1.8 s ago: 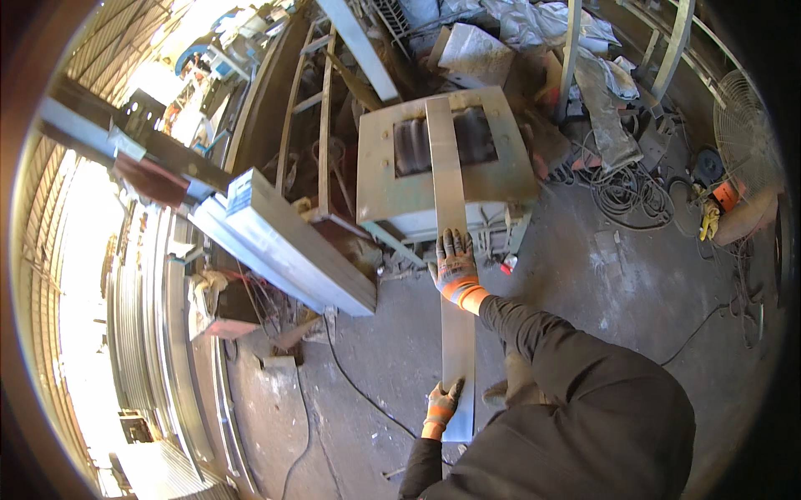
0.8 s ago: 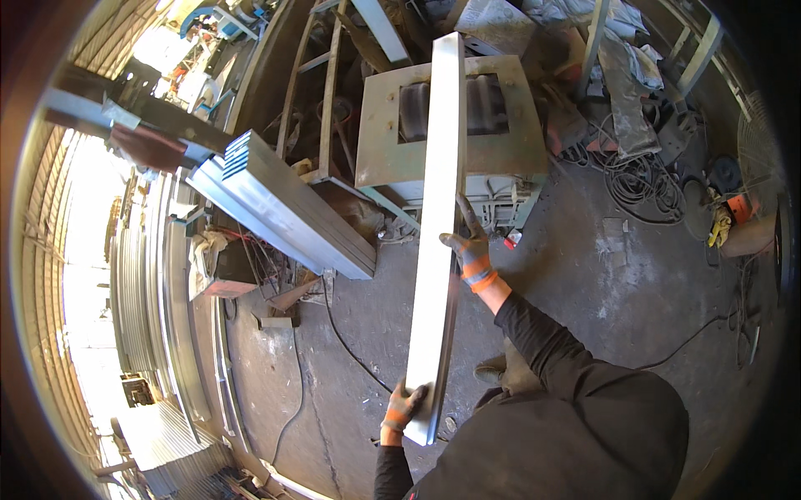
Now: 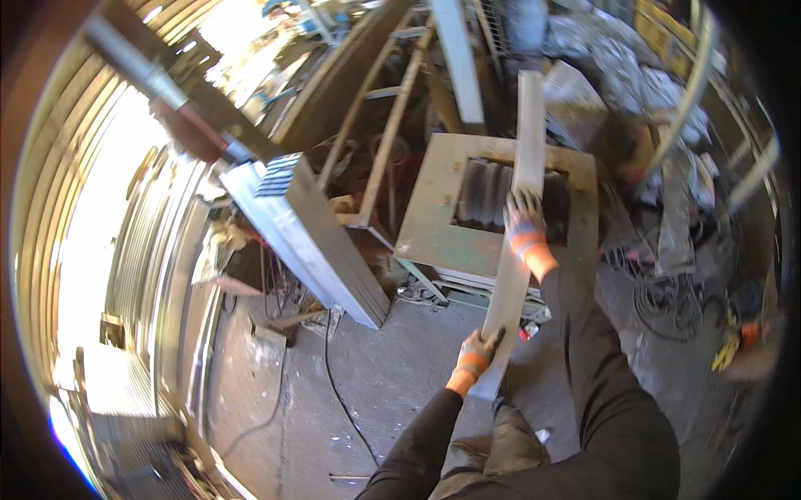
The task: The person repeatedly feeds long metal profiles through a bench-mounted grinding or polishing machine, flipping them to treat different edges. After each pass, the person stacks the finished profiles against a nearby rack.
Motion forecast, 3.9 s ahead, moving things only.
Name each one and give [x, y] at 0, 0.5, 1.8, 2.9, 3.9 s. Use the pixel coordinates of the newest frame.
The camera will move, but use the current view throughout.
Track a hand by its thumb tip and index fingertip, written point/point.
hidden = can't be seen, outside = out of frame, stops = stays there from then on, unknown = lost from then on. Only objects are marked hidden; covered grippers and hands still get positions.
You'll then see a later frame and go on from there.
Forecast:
bundle of rectangular metal tubes: [518, 240] [465, 337] [310, 316] [338, 274] [366, 245]
left hand: [500, 330]/[487, 334] [399, 495]/[388, 489] [247, 316]/[244, 300] [282, 251]/[285, 244] [275, 233]/[276, 220]
right hand: [506, 212]/[511, 195] [415, 411]/[420, 393] [275, 321]/[279, 301] [312, 275]/[330, 269] [301, 247]/[313, 239]

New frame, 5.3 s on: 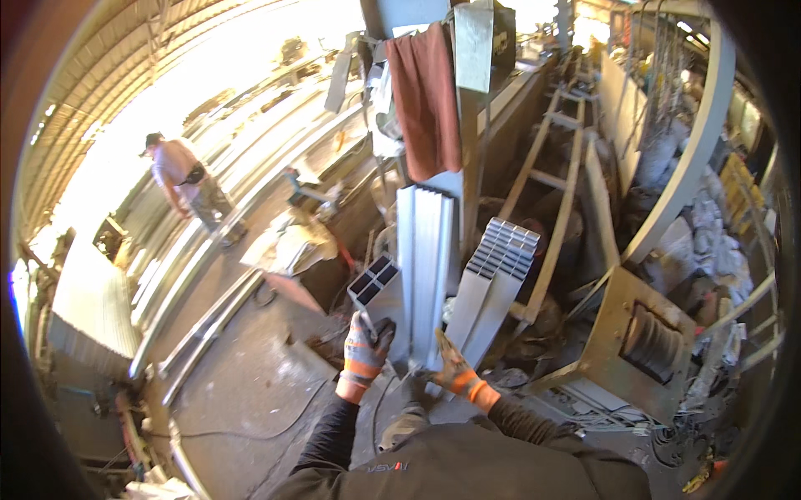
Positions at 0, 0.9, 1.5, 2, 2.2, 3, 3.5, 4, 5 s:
bundle of rectangular metal tubes: [387, 315] outside outside [566, 494] outside outside [618, 444] [646, 401] [605, 475]
left hand: [391, 329]/[374, 317] outside outside outside outside outside outside [598, 481]/[582, 480] outside
right hand: [422, 373]/[440, 330] outside outside/[584, 487] [610, 438]/[627, 403] [612, 424]/[631, 392] [598, 443]/[607, 421] [611, 445]/[641, 423] [648, 359]/[662, 344] [614, 448]/[630, 432]

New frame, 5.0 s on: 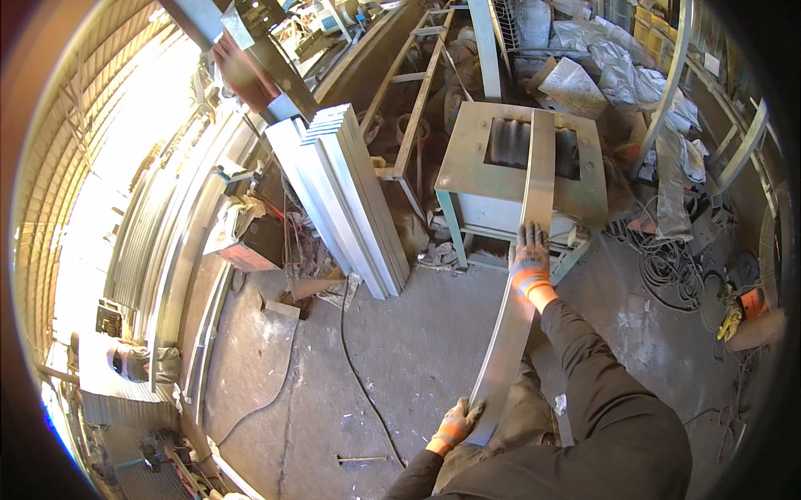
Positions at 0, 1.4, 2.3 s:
bundle of rectangular metal tubes: [522, 285] [542, 154] [514, 298]
left hand: [481, 406]/[469, 404] [537, 257]/[519, 246] [461, 438]/[453, 424]
right hand: [512, 248]/[524, 224] [537, 136]/[542, 119] [515, 295]/[533, 265]

